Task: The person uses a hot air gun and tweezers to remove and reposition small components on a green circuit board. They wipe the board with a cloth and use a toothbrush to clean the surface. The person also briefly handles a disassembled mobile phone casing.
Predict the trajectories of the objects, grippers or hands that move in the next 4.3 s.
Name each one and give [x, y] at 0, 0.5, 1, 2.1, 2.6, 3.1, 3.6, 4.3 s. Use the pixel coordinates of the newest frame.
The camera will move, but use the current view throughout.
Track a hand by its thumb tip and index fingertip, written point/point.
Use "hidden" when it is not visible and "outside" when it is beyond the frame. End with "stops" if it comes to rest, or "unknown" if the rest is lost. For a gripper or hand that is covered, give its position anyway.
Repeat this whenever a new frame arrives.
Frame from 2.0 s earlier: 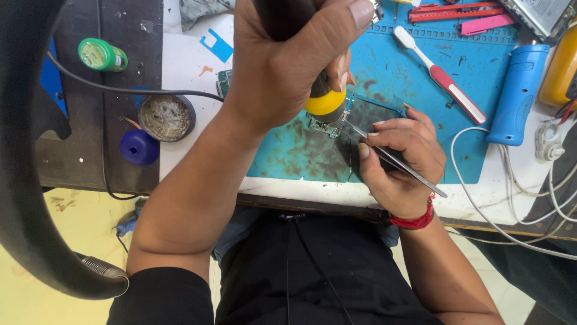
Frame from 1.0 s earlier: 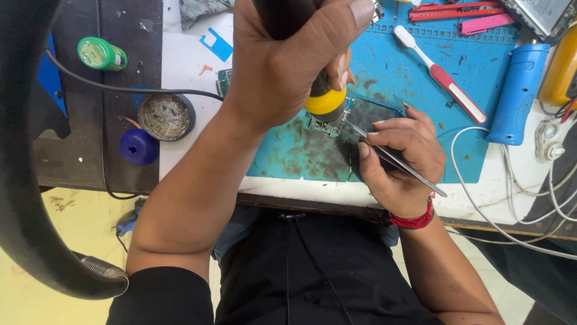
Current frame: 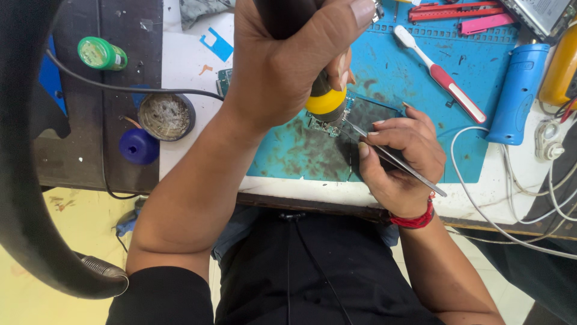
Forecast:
left hand: [350, 13]/[344, 54] [354, 13]/[347, 52] [354, 13]/[345, 53] [356, 12]/[347, 55] [354, 12]/[346, 56] [357, 10]/[344, 61] [356, 11]/[349, 50] [363, 8]/[349, 55]

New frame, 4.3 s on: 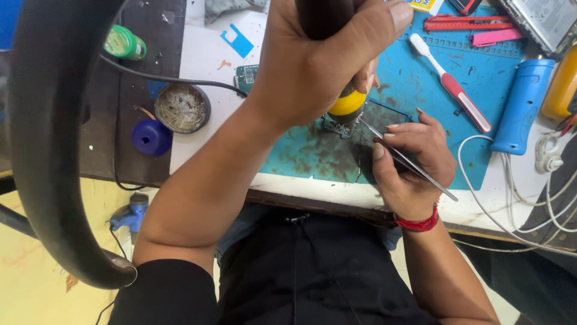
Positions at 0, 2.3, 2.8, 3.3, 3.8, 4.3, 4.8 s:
black hot air gun with yellow collar: [345, 90] [17, 89] [22, 109] stops
metal tweezers: [408, 162] hidden [443, 156] [427, 166] [409, 162] [404, 162] [404, 162]
left hand: [396, 13]/[378, 58] [18, 152]/[82, 129] [236, 170]/[232, 165] [333, 135]/[345, 73] [333, 134]/[344, 78] stops
right hand: [379, 147]/[388, 141] outside [434, 154]/[440, 129] [412, 154]/[415, 132] [384, 146]/[392, 135] [378, 146]/[385, 135] [378, 146]/[385, 136]

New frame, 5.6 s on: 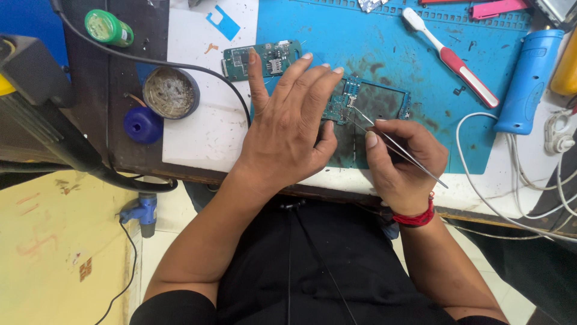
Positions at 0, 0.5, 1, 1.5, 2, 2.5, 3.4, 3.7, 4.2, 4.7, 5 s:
black hot air gun with yellow collar: [17, 104] [17, 104] [17, 104] [17, 104] [17, 104] [17, 104] [256, 140] [272, 109] [208, 177] [249, 173] [234, 123]
metal tweezers: [399, 150] [399, 150] [401, 149] [406, 145] [414, 142] [445, 156] [221, 197] [254, 158] [405, 116] [403, 126] [419, 125]
left hand: [328, 123]/[336, 70] [328, 123]/[335, 70] [328, 123]/[336, 70] [327, 125]/[337, 71] [325, 121]/[338, 91] [94, 183]/[46, 175] [217, 218]/[193, 198] [263, 286]/[257, 250] [149, 275]/[147, 216] [275, 184]/[252, 192] [292, 106]/[273, 138]
right hand: [373, 134]/[381, 123] [372, 133]/[381, 122] [374, 133]/[383, 122] [382, 130]/[391, 116] [400, 134]/[405, 107] [445, 148]/[432, 135] [228, 212]/[189, 210] [234, 169]/[226, 151] [365, 107]/[383, 90] [378, 114]/[389, 110] [401, 118]/[426, 85]

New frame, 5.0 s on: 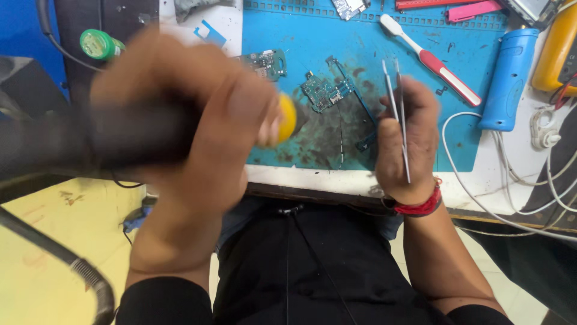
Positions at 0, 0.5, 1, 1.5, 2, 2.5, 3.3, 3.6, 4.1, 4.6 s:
black hot air gun with yellow collar: [216, 126] [275, 72] [278, 71] [279, 72] [282, 73] stops
metal tweezers: [399, 120] [382, 139] stops
left hand: [258, 108]/[245, 139] outside/[294, 19] outside/[296, 16] outside/[282, 28] outside/[285, 29] outside/[285, 23] outside/[289, 37] outside/[293, 42] outside/[294, 39] outside/[300, 35]
right hand: [382, 114]/[405, 81] [356, 121]/[365, 117] stops

